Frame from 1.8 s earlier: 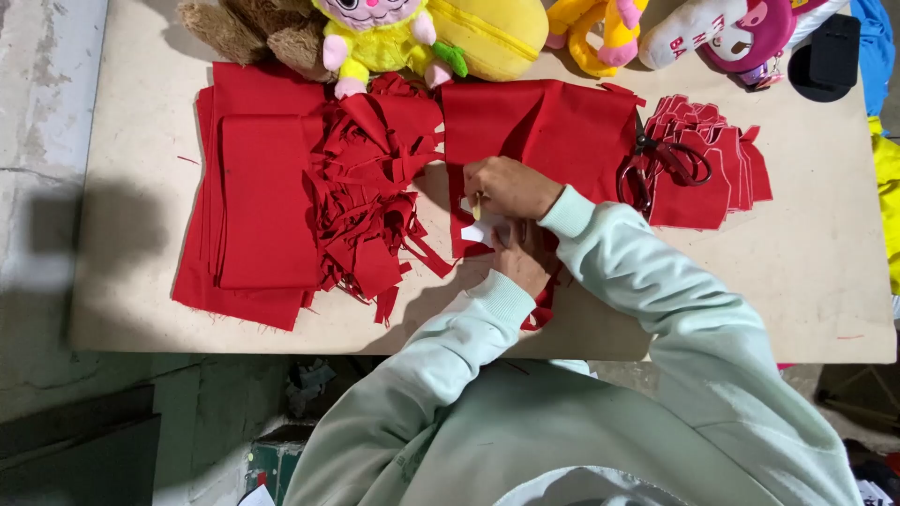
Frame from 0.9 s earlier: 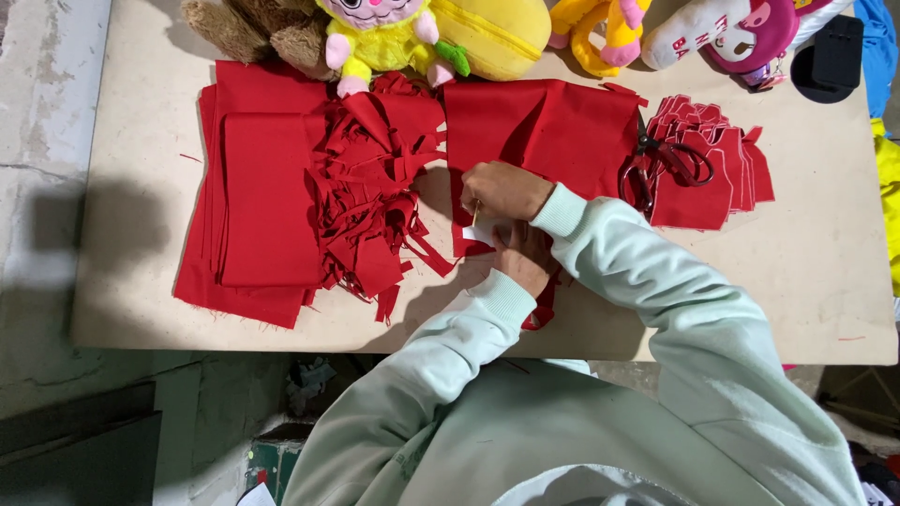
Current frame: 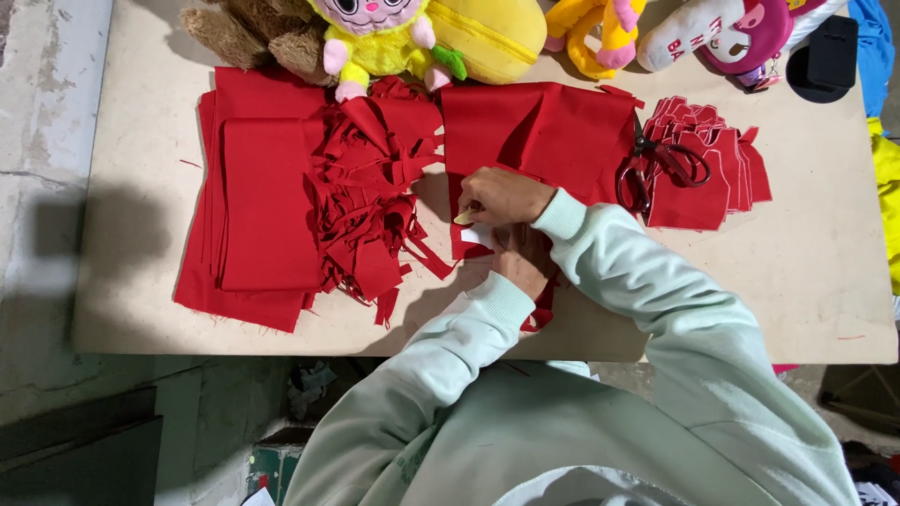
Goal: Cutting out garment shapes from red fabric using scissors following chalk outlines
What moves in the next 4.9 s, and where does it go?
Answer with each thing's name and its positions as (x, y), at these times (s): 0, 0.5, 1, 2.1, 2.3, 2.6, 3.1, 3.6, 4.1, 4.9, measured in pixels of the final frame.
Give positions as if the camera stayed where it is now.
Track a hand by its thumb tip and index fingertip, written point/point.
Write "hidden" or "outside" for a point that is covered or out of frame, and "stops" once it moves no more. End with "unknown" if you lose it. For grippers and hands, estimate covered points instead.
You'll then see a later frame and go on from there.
yellow tailor's chalk: (464, 218) (465, 221) (457, 222) (467, 219) (460, 220) (455, 221) (452, 206) (460, 222) (458, 226) (458, 238)
left hand: (548, 244)/(549, 252) (546, 235)/(543, 262) (543, 252)/(540, 252) (540, 251)/(530, 243) (543, 252)/(534, 253) (545, 253)/(534, 251) (547, 254)/(537, 233) (546, 257)/(537, 227) (547, 256)/(536, 237) (544, 254)/(532, 244)
right hand: (468, 221)/(466, 212) (469, 225)/(466, 221) (459, 228)/(459, 226) (472, 220)/(466, 218) (466, 222)/(462, 218) (460, 225)/(455, 222) (458, 209)/(454, 202) (460, 223)/(456, 227) (460, 222)/(456, 229) (460, 232)/(457, 237)

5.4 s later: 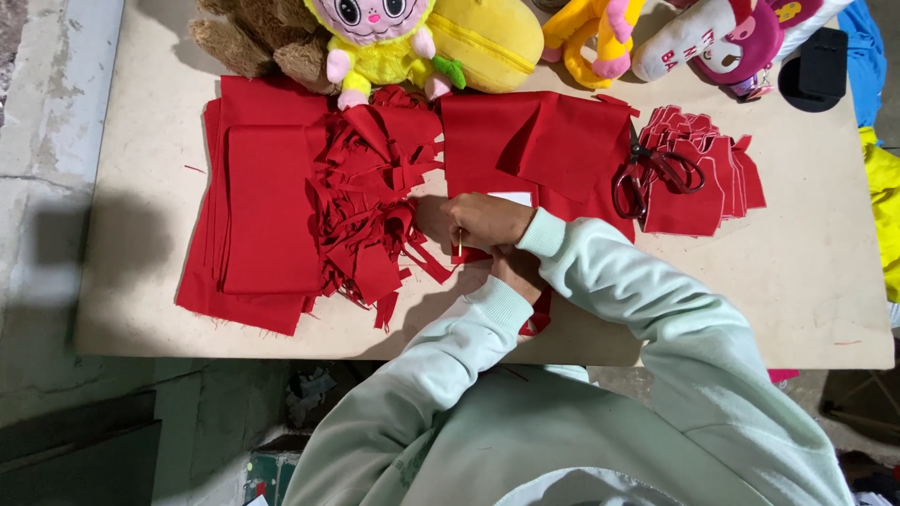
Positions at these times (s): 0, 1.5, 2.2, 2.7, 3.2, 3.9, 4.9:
yellow tailor's chalk: (460, 243) (499, 176) (527, 246) (507, 251) (505, 247) (488, 247) (458, 242)
left hand: (543, 260)/(532, 258) (519, 237)/(520, 235) (488, 238)/(503, 228) (483, 236)/(499, 225) (482, 234)/(497, 222) (483, 229)/(496, 218) (478, 216)/(491, 205)
right hand: (461, 238)/(457, 244) (504, 183)/(501, 174) (530, 253)/(525, 244) (509, 260)/(508, 253) (507, 258)/(507, 250) (489, 259)/(488, 246) (465, 249)/(461, 245)

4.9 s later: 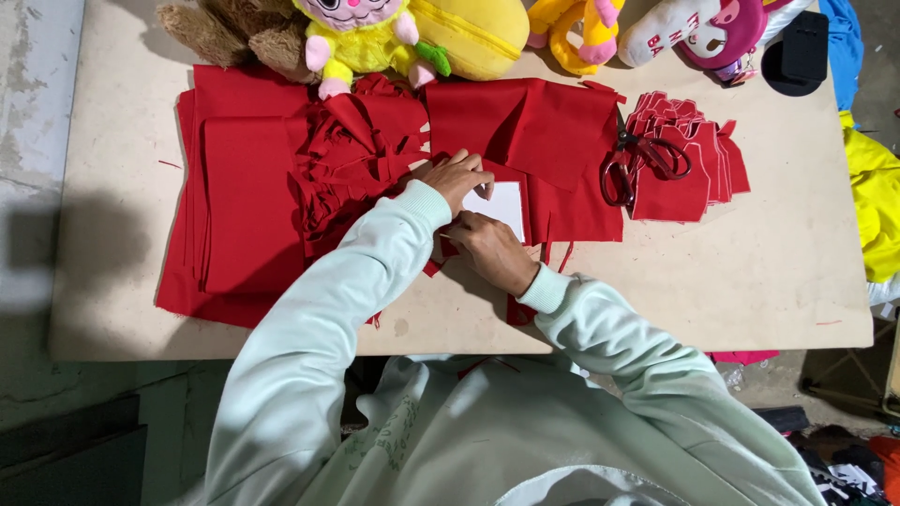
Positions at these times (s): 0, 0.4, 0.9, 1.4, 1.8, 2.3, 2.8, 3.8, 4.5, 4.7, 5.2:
yellow tailor's chalk: (449, 235) (491, 236) (596, 212) (646, 219) stops
white paper template: (496, 207) (492, 207) (450, 194) (412, 189) stops
red-handled scissors: (634, 155) (634, 155) (634, 155) (634, 155) (634, 155) (632, 152) (631, 154) (645, 154) (598, 236) (564, 284) (554, 281)
left hand: (467, 208)/(480, 196) (467, 235)/(481, 205) (478, 254)/(470, 212) (434, 232)/(414, 202) (492, 248)/(487, 209) (521, 245)/(517, 196) (515, 295)/(527, 267) (514, 290)/(519, 271) (506, 249)/(509, 239) (515, 241)/(512, 241) (524, 236)/(518, 240)
right hand: (456, 242)/(451, 238) (494, 242)/(492, 230) (594, 212)/(596, 201) (632, 214)/(631, 206) (630, 176)/(649, 145) (637, 184)/(655, 145) (616, 197)/(650, 152) (642, 181)/(661, 155) (604, 219)/(568, 249) (585, 280)/(547, 307) (557, 272)/(530, 311)

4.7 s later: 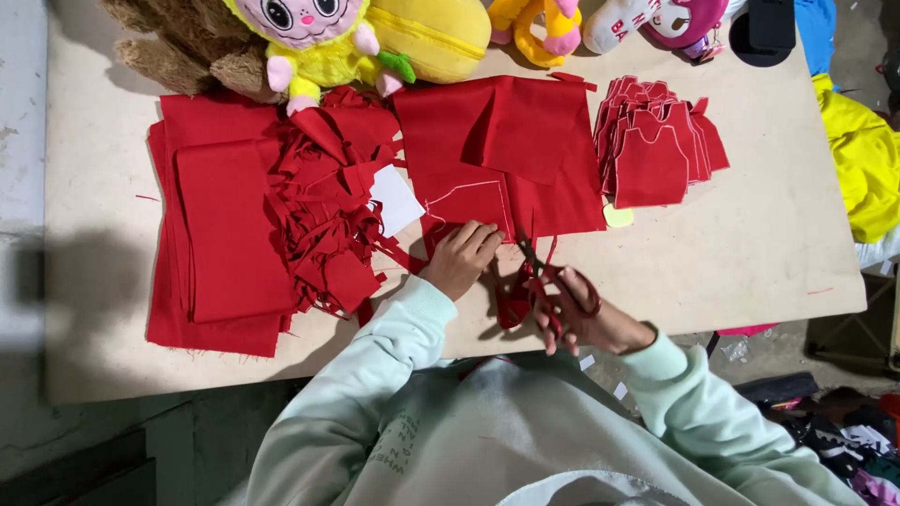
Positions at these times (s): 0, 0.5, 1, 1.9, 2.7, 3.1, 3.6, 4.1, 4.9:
red-handled scissors: (546, 281) (535, 279) (533, 279) (534, 282) (532, 270) (532, 269) (532, 268) (531, 258) (531, 256)
right hand: (569, 273)/(535, 303) (539, 269)/(518, 310) (537, 275)/(518, 303) (533, 272)/(525, 310) (530, 259)/(520, 284) (530, 261)/(523, 280) (529, 260)/(519, 279) (525, 245)/(516, 264) (528, 242)/(520, 259)

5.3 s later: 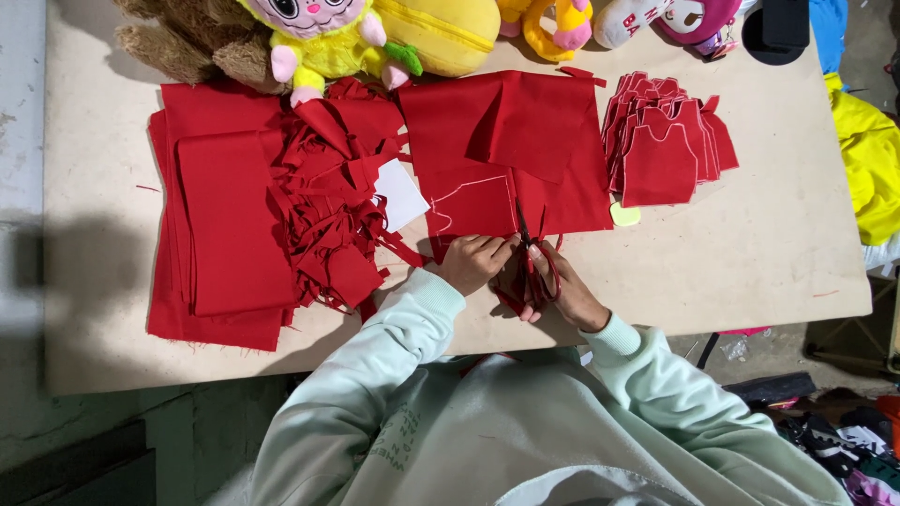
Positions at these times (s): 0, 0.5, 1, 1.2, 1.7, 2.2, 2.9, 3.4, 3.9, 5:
red-handled scissors: (534, 253) (534, 253) (537, 249) (534, 248) (533, 248) (535, 245) (534, 246) (534, 239) (534, 240) (535, 232)
left hand: (512, 241)/(505, 249) (508, 241)/(512, 242) (518, 240)/(511, 236) (460, 198)/(437, 188) (487, 231)/(470, 199) (511, 240)/(499, 258) (513, 241)/(502, 255) (517, 246)/(508, 255) (513, 245)/(513, 248) (509, 246)/(521, 242)
right hand: (533, 240)/(525, 255) (527, 246)/(523, 265) (531, 235)/(518, 250) (533, 240)/(522, 262) (530, 238)/(521, 263) (538, 231)/(529, 240) (529, 234)/(524, 261) (537, 225)/(530, 244) (529, 225)/(524, 251) (532, 216)/(525, 236)

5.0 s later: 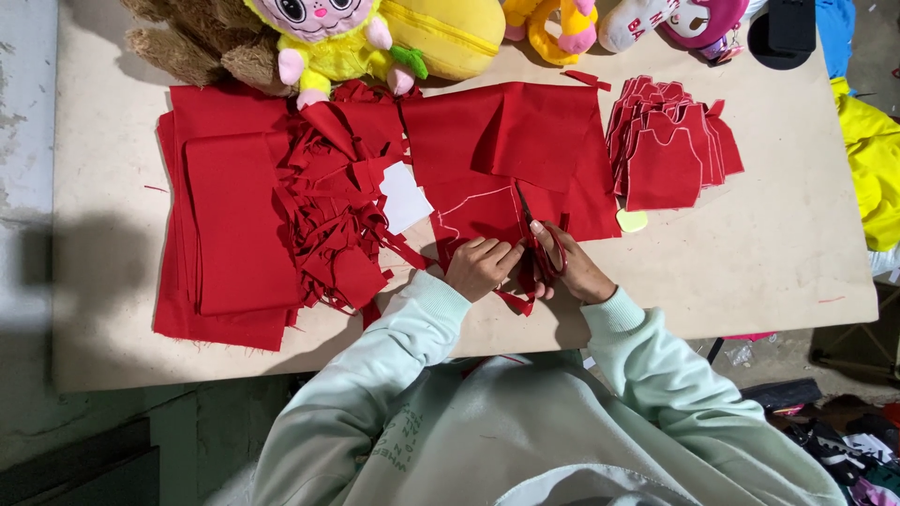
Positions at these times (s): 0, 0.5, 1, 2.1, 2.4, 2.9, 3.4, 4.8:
red-handled scissors: (539, 235) (542, 236) (565, 205) (562, 163) (563, 164) (563, 165) (557, 168) (553, 172)
left hand: (513, 248)/(525, 244) (520, 247)/(516, 246) (518, 235)/(520, 205) (511, 236)/(527, 211) stops
right hand: (536, 218)/(529, 238) (534, 234)/(537, 250) (552, 208)/(563, 224) (563, 171)/(580, 174) (563, 173)/(580, 177) (567, 176)/(585, 179) (559, 175)/(578, 181) (554, 183)/(572, 185)

